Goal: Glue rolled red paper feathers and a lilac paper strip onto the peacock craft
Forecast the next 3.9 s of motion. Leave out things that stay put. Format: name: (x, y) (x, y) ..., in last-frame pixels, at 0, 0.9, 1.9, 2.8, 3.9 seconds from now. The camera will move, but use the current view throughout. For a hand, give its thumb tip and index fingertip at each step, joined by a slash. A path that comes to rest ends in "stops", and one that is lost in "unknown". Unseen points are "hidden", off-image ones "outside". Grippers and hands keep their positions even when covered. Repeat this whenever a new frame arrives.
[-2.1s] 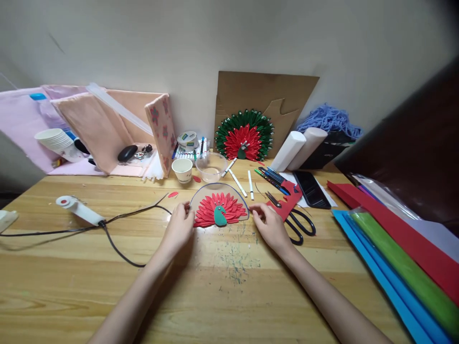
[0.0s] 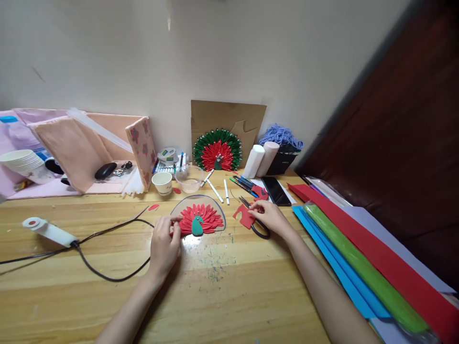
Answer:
small red paper feather: (153, 207) (151, 207) (215, 240) stops
left hand: (176, 221)/(180, 220) (150, 206)/(151, 208) (214, 243)/(216, 241) (213, 241)/(216, 242) (214, 247)/(216, 233)
right hand: (250, 210)/(251, 212) (225, 224)/(225, 226) (217, 242)/(217, 241) (217, 242)/(215, 240) (215, 246)/(215, 242)

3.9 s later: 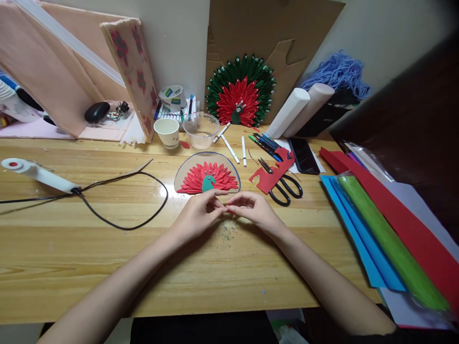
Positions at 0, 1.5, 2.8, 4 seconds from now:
left hand: (227, 210)/(229, 195) (226, 204)/(227, 199) (224, 201)/(224, 203) (229, 206)/(225, 198)

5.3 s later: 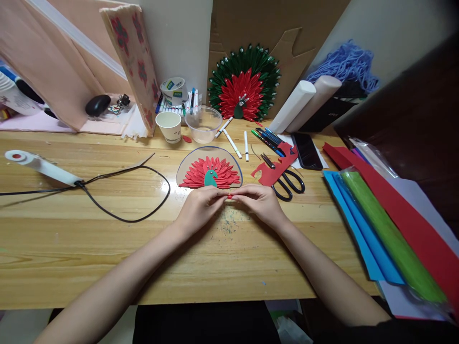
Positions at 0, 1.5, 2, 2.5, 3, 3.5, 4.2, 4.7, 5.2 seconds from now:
left hand: (225, 199)/(233, 196) (229, 199)/(230, 196) (229, 202)/(231, 199) (231, 198)/(229, 197) (232, 197)/(226, 195) (231, 200)/(227, 193) (228, 202)/(223, 194) stops
right hand: (234, 197)/(230, 194) (234, 198)/(232, 199) (233, 201)/(230, 202) (235, 201)/(229, 201) (234, 200)/(228, 199) (233, 200)/(226, 197) (231, 200)/(228, 198) (230, 199)/(227, 199) (230, 202)/(226, 203)

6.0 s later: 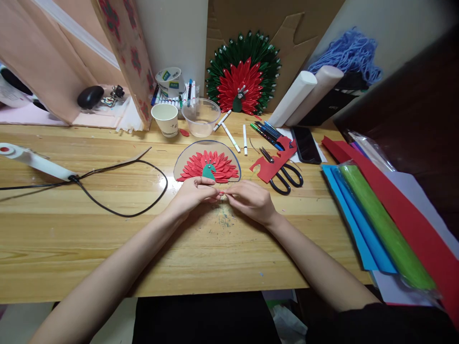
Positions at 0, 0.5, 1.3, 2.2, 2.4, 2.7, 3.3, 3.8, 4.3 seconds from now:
small red paper feather: (222, 195) (226, 191) (228, 188) (227, 189) stops
left hand: (221, 192)/(215, 183) (226, 191)/(219, 188) (230, 192)/(228, 186) (229, 192)/(225, 192) (229, 191)/(225, 192) (227, 192)/(224, 195) stops
right hand: (229, 197)/(223, 196) (228, 195)/(226, 189) (230, 189)/(228, 189) (228, 191)/(227, 187) (229, 192)/(227, 189) (229, 192)/(225, 193) (228, 194)/(223, 192) (230, 191)/(226, 190) (229, 193)/(225, 194)

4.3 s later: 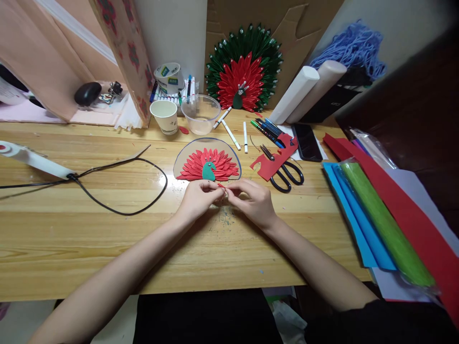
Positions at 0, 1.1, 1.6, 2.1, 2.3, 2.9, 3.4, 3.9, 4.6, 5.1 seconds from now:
right hand: (229, 191)/(225, 192) (231, 186)/(226, 190) (231, 191)/(228, 197) (229, 197)/(229, 201) (230, 195)/(229, 198) (232, 193)/(229, 195) (231, 192)/(226, 189) (231, 190)/(229, 190) (231, 189)/(230, 189) (232, 185)/(232, 184)

